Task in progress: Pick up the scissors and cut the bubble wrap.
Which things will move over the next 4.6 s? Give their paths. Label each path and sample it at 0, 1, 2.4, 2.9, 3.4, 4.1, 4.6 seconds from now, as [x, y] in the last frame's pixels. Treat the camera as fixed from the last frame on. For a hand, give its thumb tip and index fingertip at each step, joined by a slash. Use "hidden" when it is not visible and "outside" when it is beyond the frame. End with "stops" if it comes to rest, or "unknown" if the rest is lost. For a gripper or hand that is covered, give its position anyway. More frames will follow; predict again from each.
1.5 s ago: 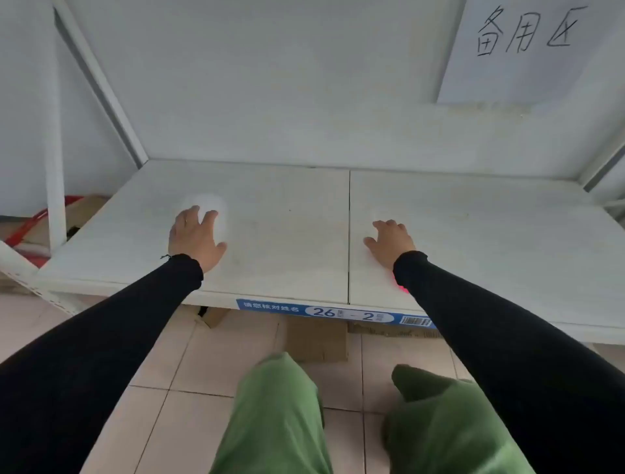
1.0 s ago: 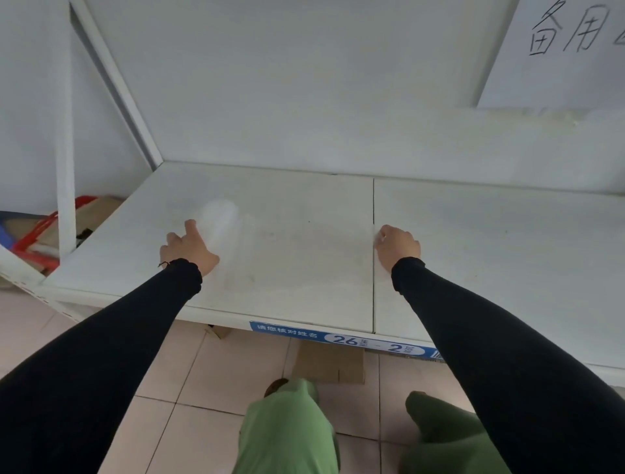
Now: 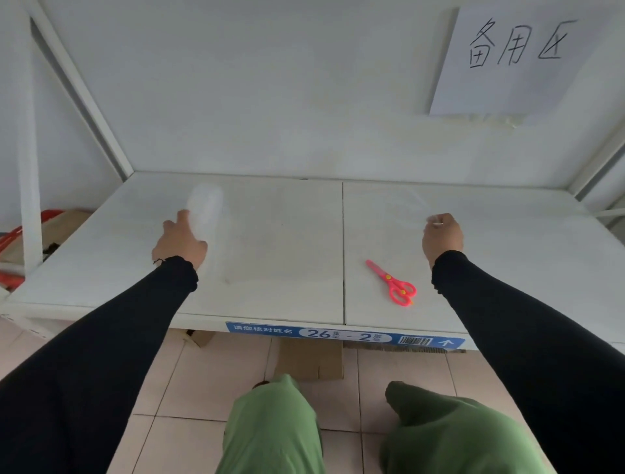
pink scissors: [393, 283] [393, 283] [400, 303] [432, 259] [453, 253] [490, 227] [395, 255]
roll of bubble wrap: [203, 223] [191, 237] [191, 237] [191, 237] [191, 237] [200, 236] [189, 236]
left hand: [198, 244]/[185, 217] [374, 274]/[377, 252] [393, 298]/[384, 293] [398, 260]/[392, 253] [382, 272]/[380, 272] [396, 241]/[404, 236] [352, 214]/[360, 206]
right hand: [437, 229]/[428, 222] [459, 232]/[455, 206] [416, 310]/[413, 302] [434, 275]/[444, 274] [457, 267]/[467, 259] [481, 243]/[495, 238] [399, 263]/[387, 278]

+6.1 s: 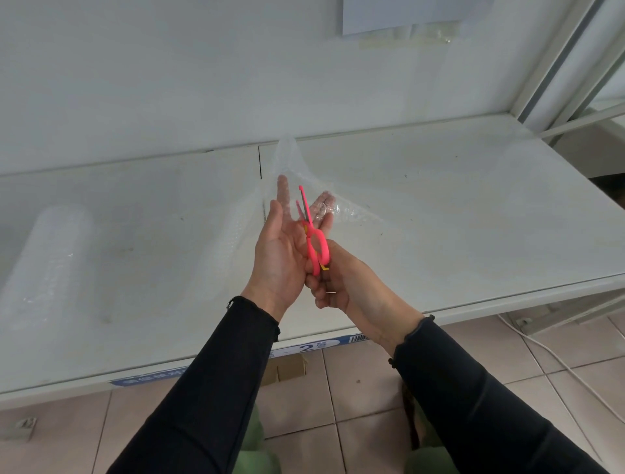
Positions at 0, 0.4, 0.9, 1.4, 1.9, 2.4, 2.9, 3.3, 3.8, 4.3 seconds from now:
pink scissors: [311, 233] [312, 233] [315, 234] [321, 223] [332, 208] [336, 200] [345, 184] [350, 177] [357, 172] [364, 169]
roll of bubble wrap: [47, 266] [46, 266] [49, 266] [49, 265] [51, 265] [57, 263] [59, 263] [66, 261] [73, 260] [78, 257]
left hand: [280, 194]/[293, 172] [277, 193]/[287, 172] [284, 195]/[291, 175] [292, 201]/[300, 178] [311, 205]/[327, 182] [324, 220]/[321, 191] [324, 225]/[330, 199] [323, 233]/[328, 209] [327, 237]/[331, 212] [322, 239]/[325, 213]
right hand: [312, 234]/[307, 272] [314, 240]/[311, 273] [314, 242]/[315, 269] [318, 239]/[314, 257] [331, 216]/[323, 244] [334, 210]/[331, 231] [347, 188]/[345, 213] [353, 178]/[354, 206] [362, 170]/[363, 199] [367, 168]/[369, 196]

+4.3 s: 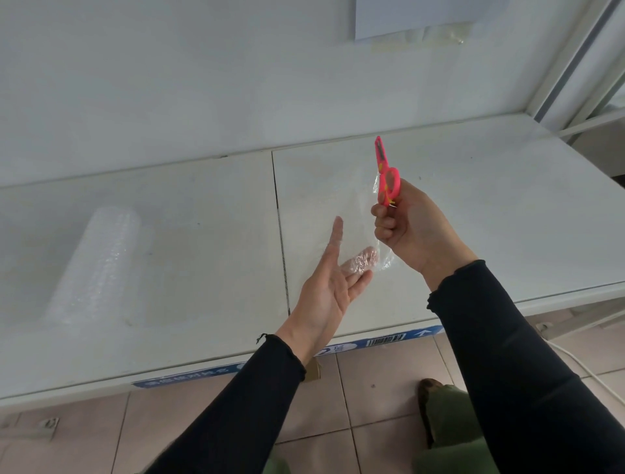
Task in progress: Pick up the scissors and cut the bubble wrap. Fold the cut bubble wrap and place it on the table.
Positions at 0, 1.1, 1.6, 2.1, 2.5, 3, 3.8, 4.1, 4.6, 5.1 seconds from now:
pink scissors: [385, 172] [308, 274] [320, 278] stops
cut piece of bubble wrap: [387, 249] [387, 249] [387, 249] [430, 245] [441, 180] [348, 191] [359, 202] [372, 199] [393, 202] [452, 194]
left hand: [339, 242]/[341, 217] [301, 256]/[287, 254] [341, 250]/[330, 235] [406, 260]/[392, 246] [406, 223]/[373, 193] [316, 201]/[321, 182] [322, 217]/[336, 210] [332, 211]/[350, 203] [361, 228]/[360, 225] [421, 207]/[413, 216]
right hand: [383, 171]/[386, 199] [314, 279]/[329, 273] [399, 231]/[398, 231] [435, 247]/[452, 232] [446, 199]/[456, 194] [437, 198]/[424, 166] [391, 194]/[405, 210] [402, 196]/[422, 199] [428, 188]/[448, 171] [477, 199]/[486, 186]

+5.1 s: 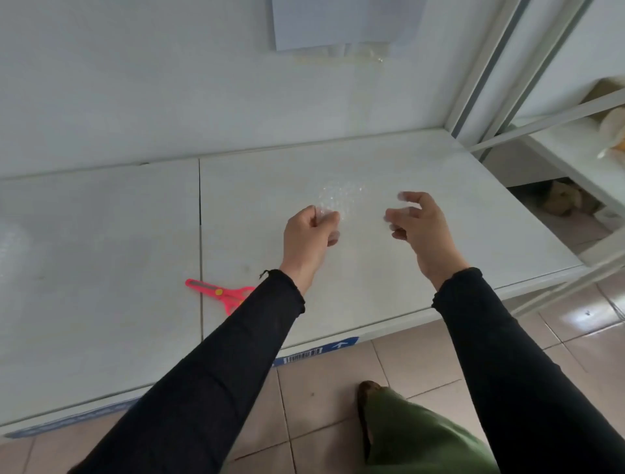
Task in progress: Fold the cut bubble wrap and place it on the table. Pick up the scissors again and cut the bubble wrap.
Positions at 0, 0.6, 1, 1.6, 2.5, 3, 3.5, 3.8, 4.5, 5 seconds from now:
pink scissors: [224, 294] [224, 294] [224, 294] [224, 294] [224, 294] [213, 303] [258, 258] [271, 269] [303, 202] [288, 209]
roll of bubble wrap: [12, 254] [12, 254] [12, 254] [12, 254] [12, 254] [12, 254] [12, 254] [12, 254] [5, 281] [16, 281]
cut piece of bubble wrap: [357, 210] [378, 214] [376, 217] [377, 216] [343, 242] stops
left hand: [336, 221]/[329, 230] [346, 226]/[354, 195] [368, 224]/[366, 205] [361, 227]/[350, 203] [184, 301]/[189, 284] [214, 295]/[200, 288] [220, 266]/[217, 253] [218, 304]/[208, 290] [211, 255]/[239, 250] [171, 228]/[187, 210]
right hand: [388, 213]/[397, 199] [401, 219]/[401, 201] [378, 222]/[380, 204] [383, 228]/[390, 206] [248, 297]/[248, 289] [235, 300]/[247, 291] [273, 273]/[286, 260] [288, 283]/[300, 260] [309, 225]/[324, 206] [286, 228]/[288, 232]

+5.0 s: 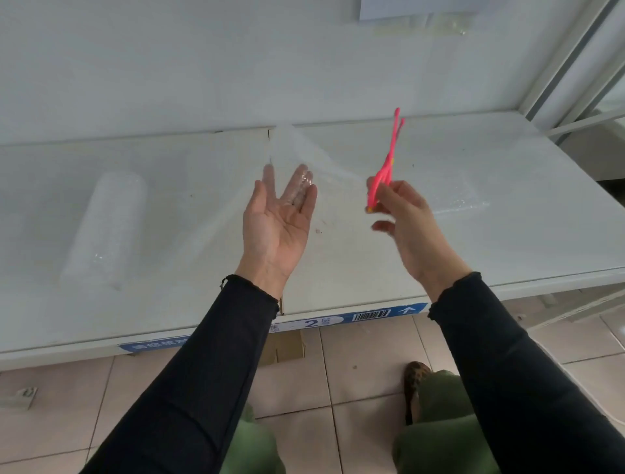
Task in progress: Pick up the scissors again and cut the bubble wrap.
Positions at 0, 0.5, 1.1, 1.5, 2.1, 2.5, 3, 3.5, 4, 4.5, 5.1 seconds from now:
pink scissors: [388, 163] [315, 237] [322, 216] [319, 218] [323, 214] [327, 208] [329, 203] [346, 184] [359, 177] [363, 171] [376, 159]
roll of bubble wrap: [107, 230] [107, 229] [122, 228] [123, 227] [125, 226] [133, 225] [141, 224] [154, 223] [171, 218] [177, 216] [186, 214]
left hand: [265, 181]/[276, 168] [262, 170]/[270, 152] [283, 172]/[294, 155] [281, 174]/[289, 155] [288, 177]/[296, 157] [296, 183]/[303, 161] [305, 189]/[311, 167] [327, 205]/[333, 178] [337, 216]/[341, 192] [338, 224]/[343, 199] [342, 231]/[351, 204]
right hand: [372, 188]/[371, 194] [323, 253]/[317, 280] [324, 229]/[319, 258] [323, 230]/[318, 258] [325, 231]/[319, 251] [327, 226]/[319, 244] [329, 219]/[323, 237] [345, 194]/[339, 218] [357, 187]/[352, 210] [360, 183]/[355, 203] [374, 164]/[367, 189]

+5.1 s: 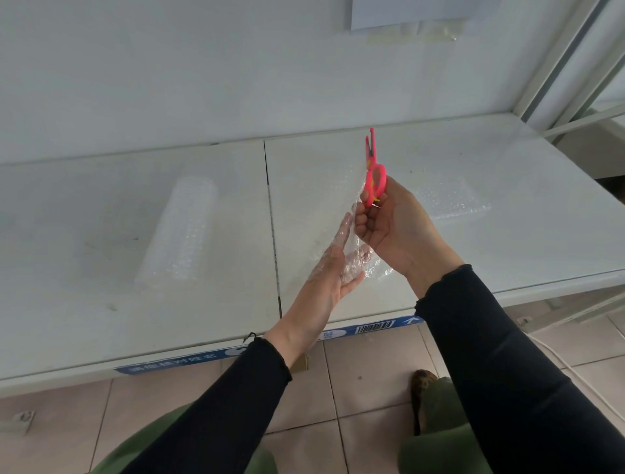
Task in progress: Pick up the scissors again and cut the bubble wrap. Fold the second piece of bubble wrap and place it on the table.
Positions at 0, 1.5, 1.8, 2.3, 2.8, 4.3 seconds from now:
pink scissors: [373, 168] [300, 241] [295, 254] [305, 259] stops
cut piece of bubble wrap: [379, 259] [368, 242] [368, 242] [368, 242] [398, 249] [333, 196]
left hand: [341, 243]/[350, 214] [300, 229]/[279, 223] [295, 244]/[273, 232] [343, 248]/[336, 229] [386, 261]/[385, 248] [297, 189]/[312, 179]
right hand: [371, 173]/[365, 198] [309, 247]/[325, 246] [308, 260]/[317, 256] [385, 238]/[394, 227] [396, 254]/[405, 254] [388, 217]/[375, 234]

